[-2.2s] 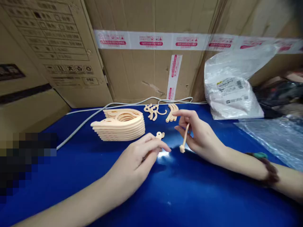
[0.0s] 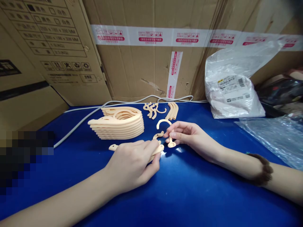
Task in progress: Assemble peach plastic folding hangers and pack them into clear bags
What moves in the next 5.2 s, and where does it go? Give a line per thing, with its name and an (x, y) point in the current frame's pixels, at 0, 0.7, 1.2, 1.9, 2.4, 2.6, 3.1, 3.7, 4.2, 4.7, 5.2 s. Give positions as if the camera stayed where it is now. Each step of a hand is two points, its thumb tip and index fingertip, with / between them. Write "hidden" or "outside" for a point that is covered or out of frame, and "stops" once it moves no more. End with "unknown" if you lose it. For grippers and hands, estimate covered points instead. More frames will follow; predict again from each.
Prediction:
peach plastic hanger hook: (169, 126) (168, 131) (172, 126) (175, 123) (175, 123) (174, 123) stops
peach plastic hanger arm: (140, 150) (139, 150) (140, 150) (142, 144) (143, 145) (144, 144) (144, 146) stops
left hand: (157, 152)/(154, 156) (157, 152)/(154, 157) (156, 152)/(153, 156) (157, 147)/(158, 143) (158, 148)/(160, 143) (159, 149)/(162, 144) (160, 151)/(163, 149) (163, 152)/(162, 143) stops
right hand: (170, 135)/(168, 133) (164, 139)/(171, 137) (169, 136)/(167, 136) (170, 135)/(168, 132) (171, 135)/(166, 133) (170, 136)/(166, 135) (169, 139)/(165, 139) (167, 138)/(166, 140) (167, 138)/(167, 142) stops

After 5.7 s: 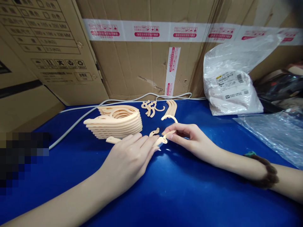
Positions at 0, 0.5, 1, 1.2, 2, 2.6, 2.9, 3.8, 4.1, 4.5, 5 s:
peach plastic hanger hook: (175, 121) (168, 119) (164, 122) (163, 126) (170, 126) (163, 125) (165, 124) (163, 121) stops
peach plastic hanger arm: (137, 144) (146, 154) (144, 154) (146, 162) (147, 163) (142, 163) (143, 161) (144, 157) (143, 157) (143, 158) (143, 160)
peach plastic hanger arm: (175, 108) (175, 108) (180, 110) (183, 115) (189, 122) (184, 137) (184, 138) (185, 140) (186, 138) (188, 136) (186, 139)
left hand: (155, 147)/(158, 141) (159, 150)/(162, 141) (165, 148)/(160, 142) (166, 147)/(159, 148) (170, 148)/(163, 148) (164, 146)/(162, 146) (165, 144)/(168, 141) (163, 136)/(168, 135) (163, 136)/(168, 135) (164, 137)/(169, 136) (165, 137)/(169, 138)
right hand: (166, 135)/(163, 139) (174, 117)/(174, 115) (176, 117)/(178, 116) (179, 116)/(180, 115) (183, 117)/(187, 114) (180, 133)/(175, 125) (180, 134)/(176, 134) (184, 140)/(181, 143) (185, 136)/(180, 143) (184, 129)/(183, 145) (178, 140)/(179, 150)

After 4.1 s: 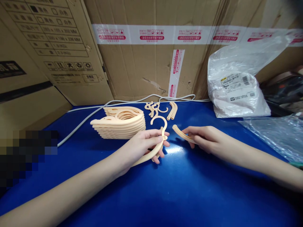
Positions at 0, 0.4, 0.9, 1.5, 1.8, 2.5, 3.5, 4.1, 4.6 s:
peach plastic hanger hook: (166, 122) (166, 122) (166, 123) (166, 123) (166, 124) (168, 124) stops
peach plastic hanger arm: (147, 157) (146, 158) (147, 160) (147, 160) (147, 160) (147, 160) (148, 162) stops
peach plastic hanger arm: (189, 139) (192, 138) (190, 140) (190, 148) (190, 150) (190, 152) (190, 152) (190, 155) (191, 155)
left hand: (167, 137)/(171, 136) (168, 138)/(172, 137) (168, 138)/(172, 139) (169, 138)/(172, 142) (168, 139)/(172, 143) (168, 140)/(174, 138) (170, 140)/(176, 142) (171, 142)/(177, 144) (170, 142)/(176, 143)
right hand: (189, 138)/(184, 144) (187, 131)/(187, 147) (182, 141)/(182, 151) (189, 154)/(191, 158) (184, 150)/(188, 160) (181, 152)/(185, 161) (180, 151)/(176, 149) (180, 154)/(172, 150) (179, 154)/(177, 158)

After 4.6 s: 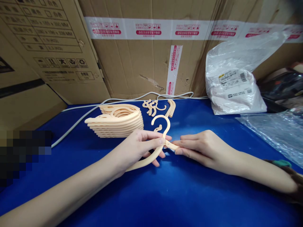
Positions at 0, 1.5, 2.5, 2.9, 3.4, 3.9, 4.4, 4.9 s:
peach plastic hanger hook: (168, 122) (171, 124) (176, 131) (176, 130) (174, 130) (174, 130) (172, 130) (176, 124)
peach plastic hanger arm: (146, 161) (151, 158) (141, 157) (141, 156) (139, 156) (140, 157) (141, 159) (170, 161)
peach plastic hanger arm: (189, 153) (189, 156) (192, 153) (193, 147) (185, 134) (180, 132) (177, 131) (181, 125)
left hand: (169, 140)/(174, 141) (171, 144)/(168, 157) (172, 155)/(166, 162) (171, 155)/(165, 158) (169, 154)/(163, 156) (171, 157)/(167, 155) (174, 162)/(170, 155) (175, 164)/(172, 156)
right hand: (178, 152)/(175, 155) (178, 156)/(179, 161) (182, 161)/(184, 165) (183, 157)/(179, 157) (185, 144)/(183, 142) (182, 149)/(173, 140) (180, 151)/(173, 144) (182, 135)/(184, 138)

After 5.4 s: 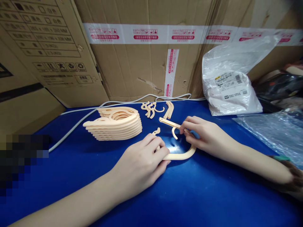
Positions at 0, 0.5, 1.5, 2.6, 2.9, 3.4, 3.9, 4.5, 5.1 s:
peach plastic hanger hook: (174, 130) (174, 131) (172, 134) (171, 135) (171, 136) (174, 138) (176, 134) (176, 134) (174, 137)
peach plastic hanger arm: (175, 156) (177, 150) (178, 154) (175, 155) (174, 160) (177, 160) (178, 156) (178, 158) (176, 160)
small peach plastic hanger clip: (156, 132) (158, 133) (155, 153) (151, 148) (151, 149) (153, 151) (154, 153) (156, 158) (155, 162)
left hand: (168, 157)/(167, 157) (165, 155)/(164, 137) (150, 154)/(156, 156) (152, 149)/(147, 160) (152, 151)/(148, 162) (154, 154)/(151, 163) (154, 154)/(151, 165) (159, 164)/(152, 172) (161, 164)/(153, 169)
right hand: (187, 134)/(182, 135) (187, 132)/(182, 135) (186, 132)/(179, 136) (176, 160)/(176, 158) (175, 163)/(174, 163) (176, 162)/(178, 163) (176, 162)/(173, 157) (176, 162)/(168, 155) (175, 164)/(170, 160)

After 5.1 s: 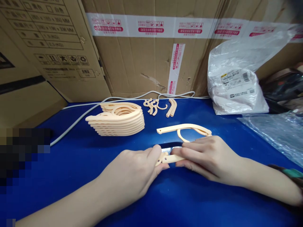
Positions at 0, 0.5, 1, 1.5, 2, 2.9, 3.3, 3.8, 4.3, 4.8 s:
peach plastic hanger hook: (179, 134) (180, 132) (179, 135) (179, 134) (177, 139) (178, 137) (178, 137) (178, 137) (178, 136) (172, 131)
peach plastic hanger arm: (181, 158) (181, 158) (182, 159) (182, 158) (182, 159) (181, 160) (181, 160) (182, 161) (181, 161) (175, 150)
peach plastic hanger arm: (183, 126) (184, 124) (184, 127) (184, 127) (181, 132) (183, 129) (183, 129) (182, 129) (182, 129) (177, 125)
small peach plastic hanger clip: (160, 159) (159, 158) (160, 159) (160, 159) (160, 162) (157, 163) (156, 163) (156, 165) (156, 167) (151, 157)
left hand: (165, 161)/(157, 166) (167, 161)/(155, 166) (167, 163)/(153, 167) (167, 164)/(154, 169) (164, 165)/(152, 166) (162, 163)/(150, 168) (160, 163)/(149, 169) (160, 165)/(148, 172) (161, 164)/(150, 174) (155, 154)/(146, 163)
right hand: (180, 162)/(174, 158) (179, 162)/(174, 156) (179, 163)/(184, 165) (179, 161)/(185, 164) (178, 166)/(186, 169) (177, 165)/(186, 168) (177, 165)/(185, 168) (176, 165)/(185, 168) (176, 165)/(185, 168) (181, 150)/(178, 146)

